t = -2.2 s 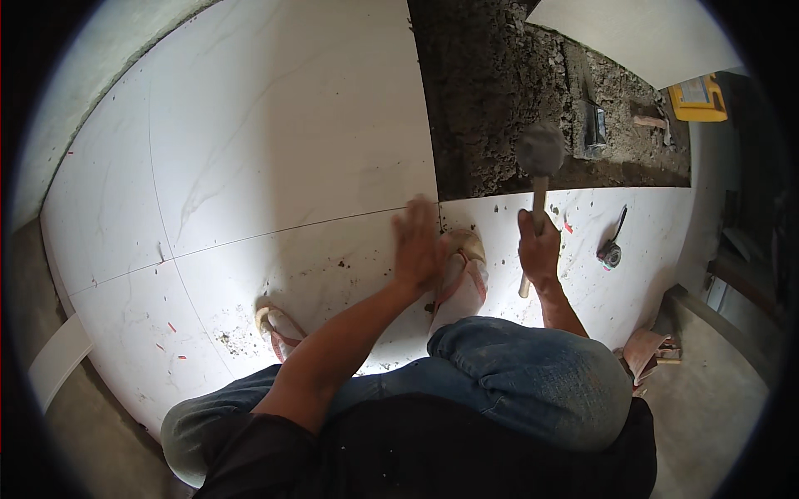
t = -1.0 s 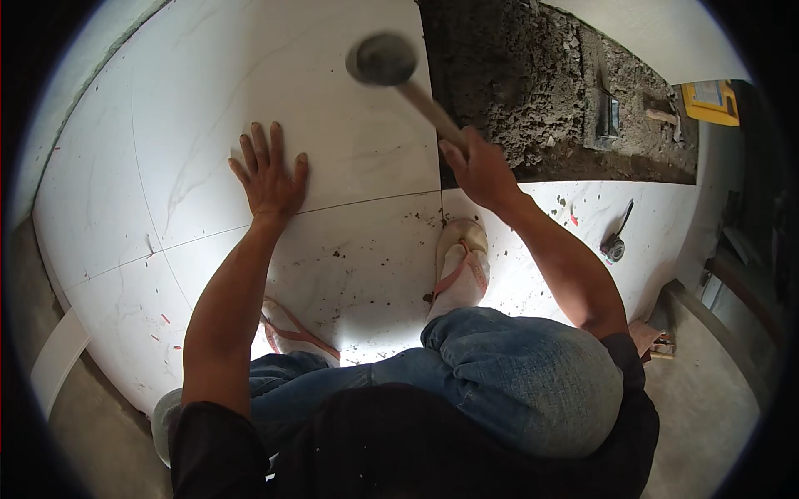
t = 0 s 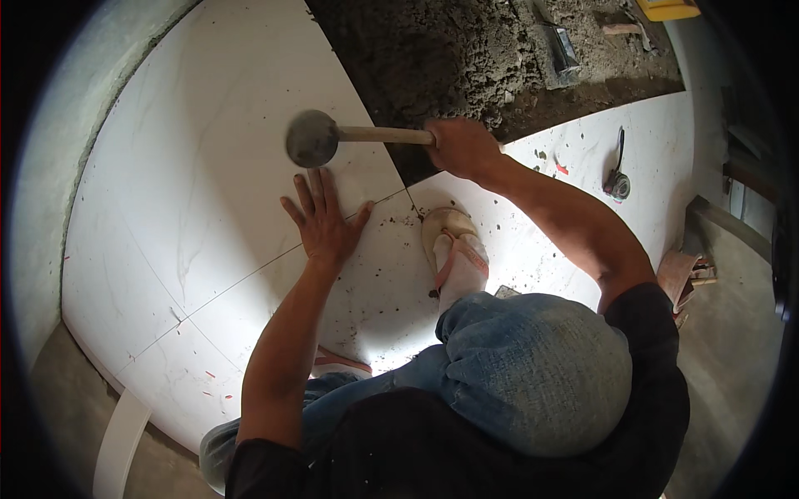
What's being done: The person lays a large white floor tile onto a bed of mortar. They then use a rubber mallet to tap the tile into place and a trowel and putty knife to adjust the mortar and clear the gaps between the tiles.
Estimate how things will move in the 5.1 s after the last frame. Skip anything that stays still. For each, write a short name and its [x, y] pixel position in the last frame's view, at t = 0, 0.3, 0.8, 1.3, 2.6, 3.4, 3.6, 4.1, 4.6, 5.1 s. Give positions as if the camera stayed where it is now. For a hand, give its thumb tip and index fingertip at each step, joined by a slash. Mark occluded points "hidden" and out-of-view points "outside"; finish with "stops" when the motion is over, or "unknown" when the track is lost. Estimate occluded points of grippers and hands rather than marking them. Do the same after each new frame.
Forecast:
rubber mallet with wooden handle: [337, 135] [327, 125] [351, 111] [361, 120] [300, 68] [366, 79] [373, 77] [356, 70] [319, 77] [326, 42]
right hand: [424, 143]/[429, 140] [419, 140]/[425, 136] [426, 130]/[430, 126] [425, 125]/[428, 122] [394, 96]/[399, 94] [421, 100]/[427, 92] [415, 97]/[420, 88] [405, 90]/[417, 84] [397, 85]/[406, 83] [379, 56]/[384, 51]

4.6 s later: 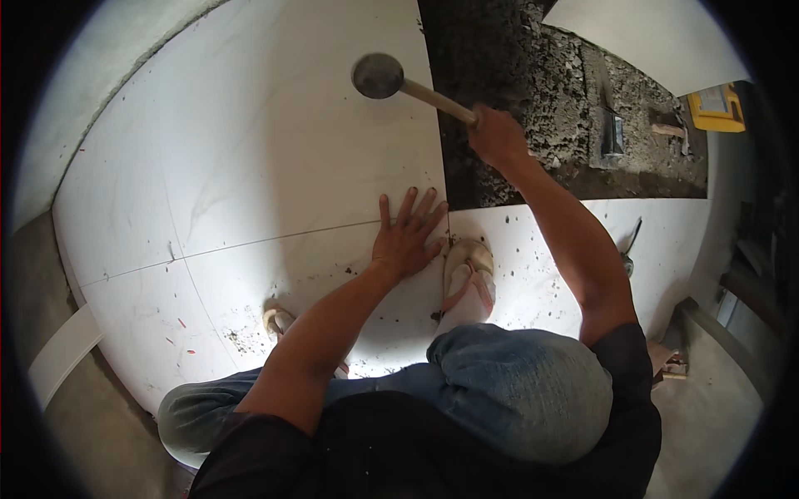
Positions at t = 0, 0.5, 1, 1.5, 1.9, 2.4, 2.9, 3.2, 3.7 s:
rubber mallet with wooden handle: [402, 85] [415, 53] [450, 32] [456, 23] [442, 40] [430, 15] outside outside [550, 90]
left hand: [443, 240]/[442, 201] [316, 99]/[278, 80] unknown
right hand: [468, 120]/[475, 120] [461, 88]/[466, 85] [469, 71]/[472, 66] [444, 78]/[455, 91] [456, 95]/[472, 107] [439, 79]/[450, 83] [409, 42]/[420, 47] [427, 28]/[441, 36] [557, 162]/[569, 172]

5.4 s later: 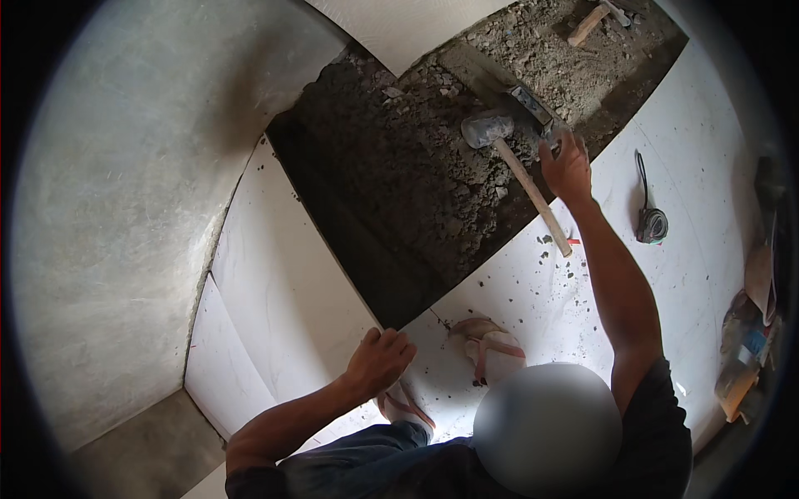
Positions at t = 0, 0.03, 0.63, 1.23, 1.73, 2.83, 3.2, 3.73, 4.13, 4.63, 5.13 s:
large white marble-look floor tile: [275, 287] [275, 291] [251, 319] [208, 346] [239, 317] [209, 290] [221, 305] [213, 293] [214, 292] [224, 307] [223, 301]
long rectangular mortar trowel: [518, 100] [518, 100] [509, 93] [463, 114] [247, 249] [286, 161] [333, 140] [250, 263] [252, 242] [309, 170] [279, 192]
left hand: [404, 358]/[409, 351] [403, 366]/[407, 358] [338, 457]/[337, 458] [239, 484]/[219, 475] [249, 483]/[229, 468] [249, 473]/[232, 460] [249, 476]/[234, 465] [245, 480]/[231, 467] [245, 476]/[232, 464] stops
right hand: [541, 146]/[556, 135] [541, 141]/[555, 130] [515, 85]/[530, 69] [464, 110]/[471, 82] [235, 257]/[240, 250] [277, 158]/[285, 145] [317, 132]/[333, 113] [238, 257]/[246, 255] [240, 237]/[253, 232] [296, 168]/[313, 156] [270, 187]/[283, 172]

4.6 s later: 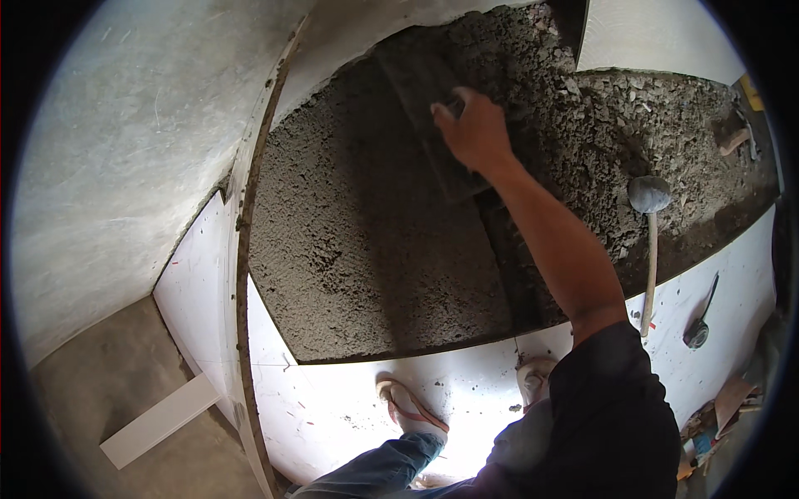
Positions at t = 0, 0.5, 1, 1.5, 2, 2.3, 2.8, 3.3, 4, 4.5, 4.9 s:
large white marble-look floor tile: [237, 249] [240, 242] [245, 248] [267, 277] [288, 304] [286, 299] [282, 298] [321, 304] [363, 227] [346, 243] [333, 263]
long rectangular mortar trowel: [434, 119] [371, 124] [426, 125] [556, 114] [494, 133] [455, 125] [466, 121] [615, 175] stops
left hand: outside outside outside outside [368, 481]/[376, 483] [372, 481]/[381, 484] [369, 479]/[382, 482] [435, 431]/[449, 426] [358, 341]/[347, 320] [273, 309]/[280, 315] [250, 322]/[267, 332]
right hand: [427, 111]/[447, 103] [365, 116]/[386, 102] [437, 112]/[451, 96] [561, 107]/[576, 92] [520, 120]/[522, 117] [471, 100]/[463, 115] [486, 101]/[481, 116] [634, 162]/[652, 153] [483, 186]/[494, 188] [494, 183]/[494, 186] [509, 185]/[517, 194]

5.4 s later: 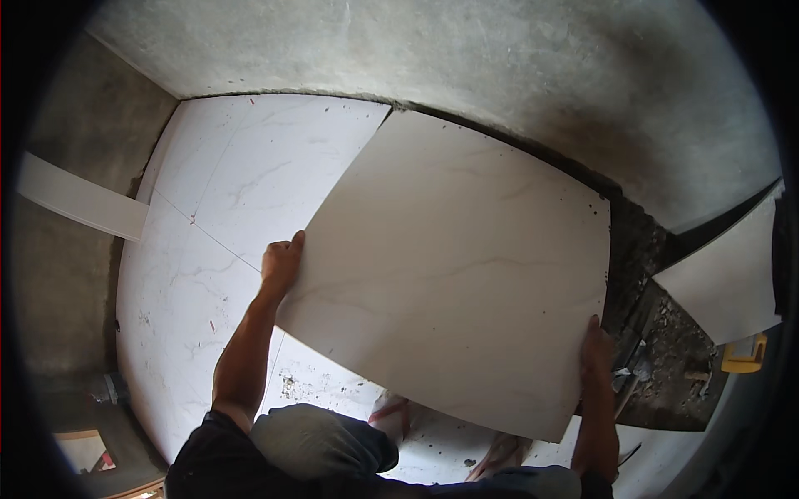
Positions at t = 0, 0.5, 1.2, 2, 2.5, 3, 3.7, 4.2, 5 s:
large white marble-look floor tile: [452, 268] [455, 286] [453, 248] [448, 255] [438, 249] [441, 245] [464, 237] [468, 241] [497, 280]
left hand: [312, 235]/[306, 258] [304, 249]/[302, 273] [323, 231]/[319, 250] [335, 297]/[313, 278] [413, 263]/[391, 234] [377, 223]/[351, 202] [433, 129]/[416, 113] [426, 126]/[419, 109] [508, 303]/[519, 269]
right hand: [601, 319]/[591, 328] [595, 324]/[589, 331] [571, 290]/[569, 307] [565, 286]/[573, 306] [560, 301]/[570, 305] [562, 305]/[573, 314] [560, 308]/[569, 325] [556, 305]/[568, 321] [545, 317]/[556, 332]

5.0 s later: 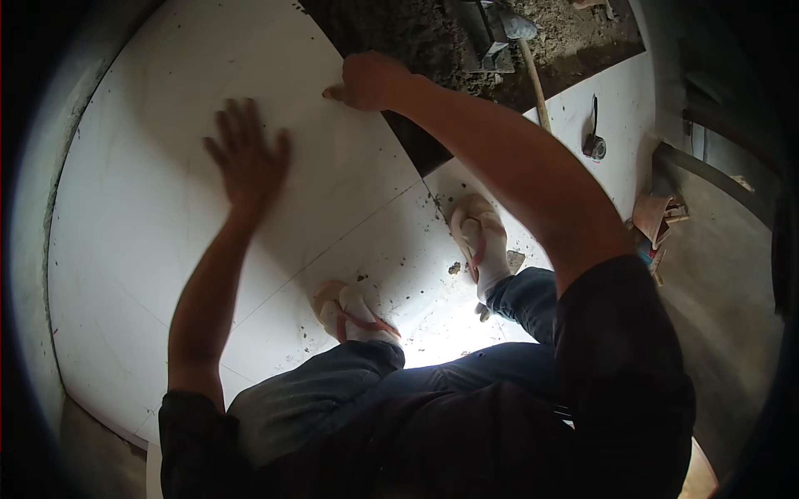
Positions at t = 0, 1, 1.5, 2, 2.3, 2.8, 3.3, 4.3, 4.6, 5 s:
rubber mallet with wooden handle: [522, 39] [522, 39] [574, 6] [277, 76] [266, 35] [215, 41] [203, 34] [195, 89] [199, 82] [181, 100]
large white marble-look floor tile: [237, 143] [220, 172] stops
left hand: [282, 133]/[248, 101] [390, 170]/[379, 130] [351, 354]/[347, 343] [237, 218]/[197, 211] [233, 217]/[192, 212] unknown
right hand: [327, 96]/[363, 90] [540, 88]/[550, 84] [539, 66]/[529, 76] [376, 134]/[391, 119] [337, 102]/[357, 91] [280, 82]/[307, 70] [250, 82]/[263, 74] [231, 133]/[270, 142] [236, 133]/[279, 144] [220, 136]/[266, 147]

